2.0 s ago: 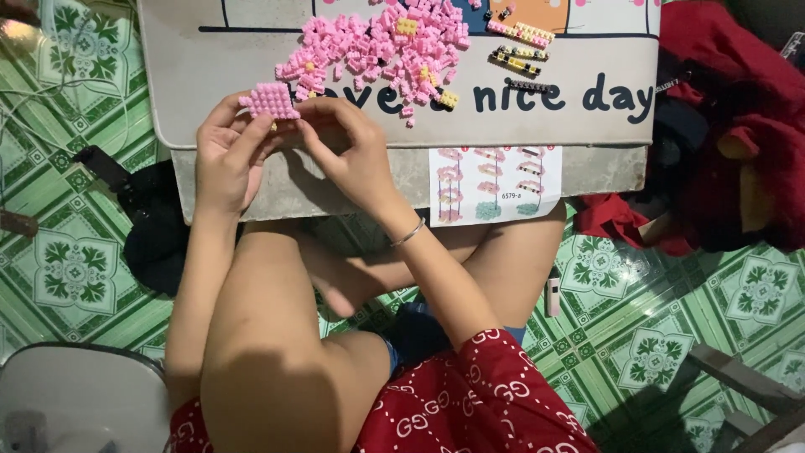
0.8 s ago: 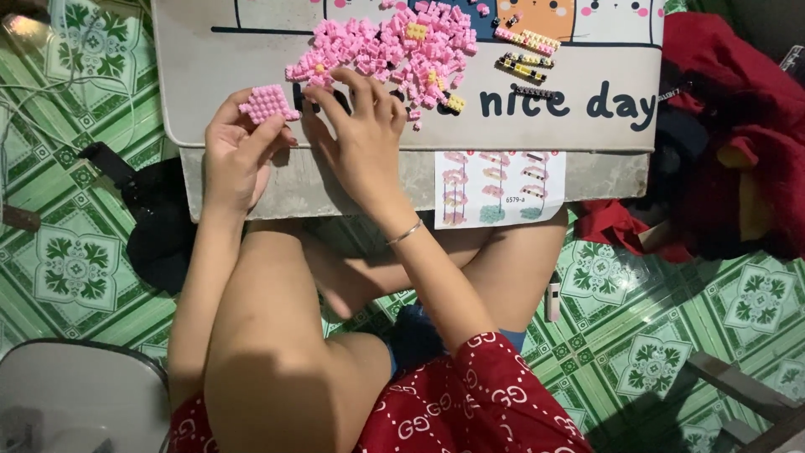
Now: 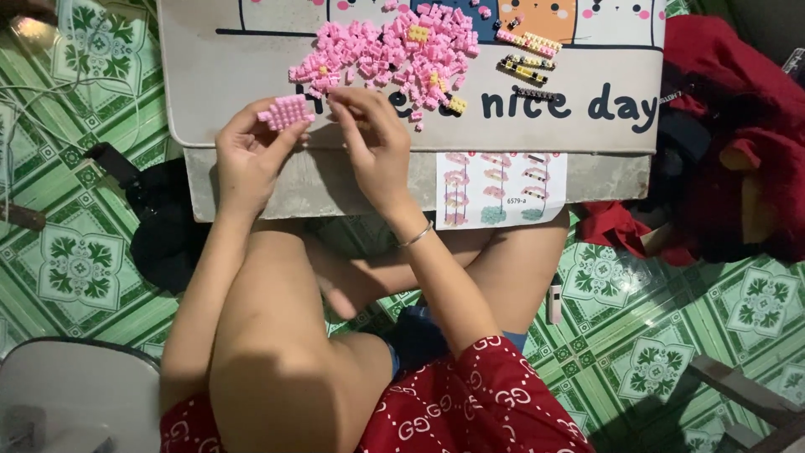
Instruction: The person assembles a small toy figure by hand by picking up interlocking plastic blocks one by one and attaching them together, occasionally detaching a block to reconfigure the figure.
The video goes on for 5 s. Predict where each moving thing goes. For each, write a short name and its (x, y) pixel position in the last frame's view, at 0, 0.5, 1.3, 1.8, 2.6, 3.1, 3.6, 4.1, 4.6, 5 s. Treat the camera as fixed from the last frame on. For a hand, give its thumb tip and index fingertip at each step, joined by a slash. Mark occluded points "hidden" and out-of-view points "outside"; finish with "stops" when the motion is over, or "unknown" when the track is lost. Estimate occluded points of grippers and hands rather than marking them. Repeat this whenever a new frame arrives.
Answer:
small pink block: (330, 92) (323, 115) stops
right hand: (336, 112)/(333, 92) (327, 117)/(326, 105) (320, 127)/(321, 110) (318, 127)/(321, 110) (317, 126)/(320, 111) (315, 126)/(320, 114) (316, 129)/(321, 115) (320, 125)/(321, 112) (324, 122)/(327, 105) (322, 120)/(322, 110)

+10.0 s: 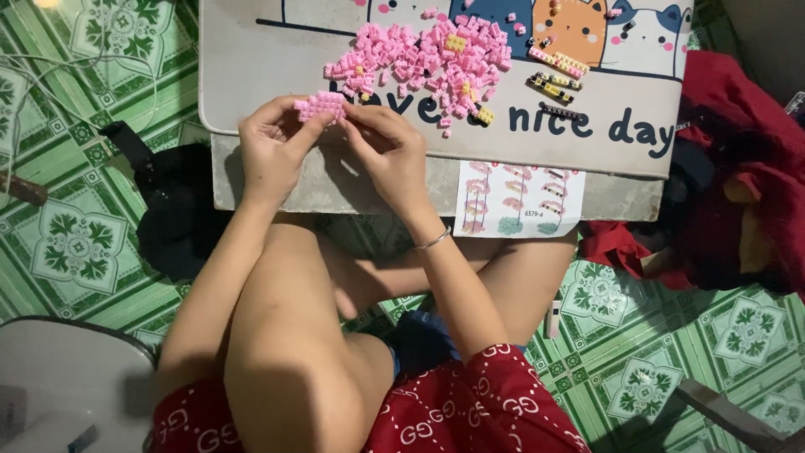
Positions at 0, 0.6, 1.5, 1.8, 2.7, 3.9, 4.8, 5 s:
pink block figure: (321, 107) (318, 107) (292, 102) (293, 104) (295, 101) (312, 104) (316, 112) (318, 112)
small pink block: hidden hidden hidden hidden hidden hidden (371, 155) (356, 123)
left hand: (333, 116)/(321, 104) (333, 116)/(322, 98) (321, 112)/(301, 92) (322, 112)/(301, 91) (328, 110)/(307, 89) (328, 109)/(321, 87) (327, 118)/(319, 95) (332, 120)/(324, 97)
right hand: (343, 128)/(346, 104) (340, 125)/(341, 103) (313, 329)/(287, 313) (331, 375)/(292, 359) (477, 164)/(479, 140) (384, 188)/(385, 176) (372, 162)/(373, 150) (356, 133)/(359, 119)

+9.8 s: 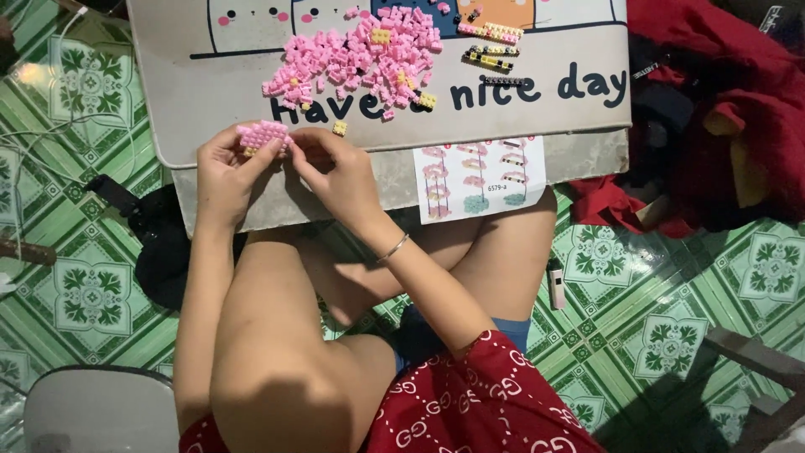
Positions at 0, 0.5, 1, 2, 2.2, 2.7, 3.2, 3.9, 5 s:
pink block figure: (263, 136) (277, 130) (277, 130) (273, 133) (263, 133) (250, 133) stops
left hand: (281, 141)/(273, 129) (260, 135)/(260, 123) (266, 141)/(261, 127) (287, 153)/(274, 131) (277, 144)/(270, 136) (271, 138)/(258, 129) (272, 139)/(258, 127) (267, 139)/(255, 127) (264, 137)/(256, 134)
right hand: (292, 149)/(291, 135) (308, 137)/(306, 120) (297, 147)/(302, 117) (295, 152)/(297, 123) (321, 136)/(328, 103) (321, 124)/(318, 104) (308, 115)/(293, 98) (289, 134)/(284, 118) (283, 137)/(282, 108)

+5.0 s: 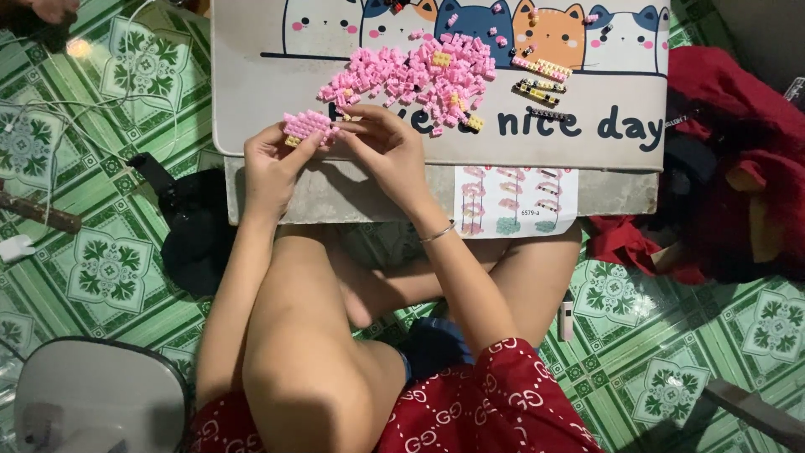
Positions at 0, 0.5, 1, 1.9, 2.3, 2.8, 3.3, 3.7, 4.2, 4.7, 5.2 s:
left hand: (321, 133)/(313, 129) (323, 130)/(313, 117) (325, 129)/(313, 113) (324, 129)/(313, 115) (326, 133)/(314, 116) (328, 131)/(318, 117) (326, 132)/(317, 120) (323, 125)/(309, 113) (313, 124)/(306, 110) (297, 120)/(303, 109) (301, 119)/(307, 119)
right hand: (339, 135)/(344, 108) (338, 129)/(344, 105) (339, 129)/(344, 106) (338, 128)/(344, 106) (337, 127)/(343, 107) (336, 128)/(341, 108) (334, 132)/(332, 116) (328, 139)/(333, 105) (342, 129)/(340, 110) (347, 125)/(346, 100) (417, 113)/(403, 93)

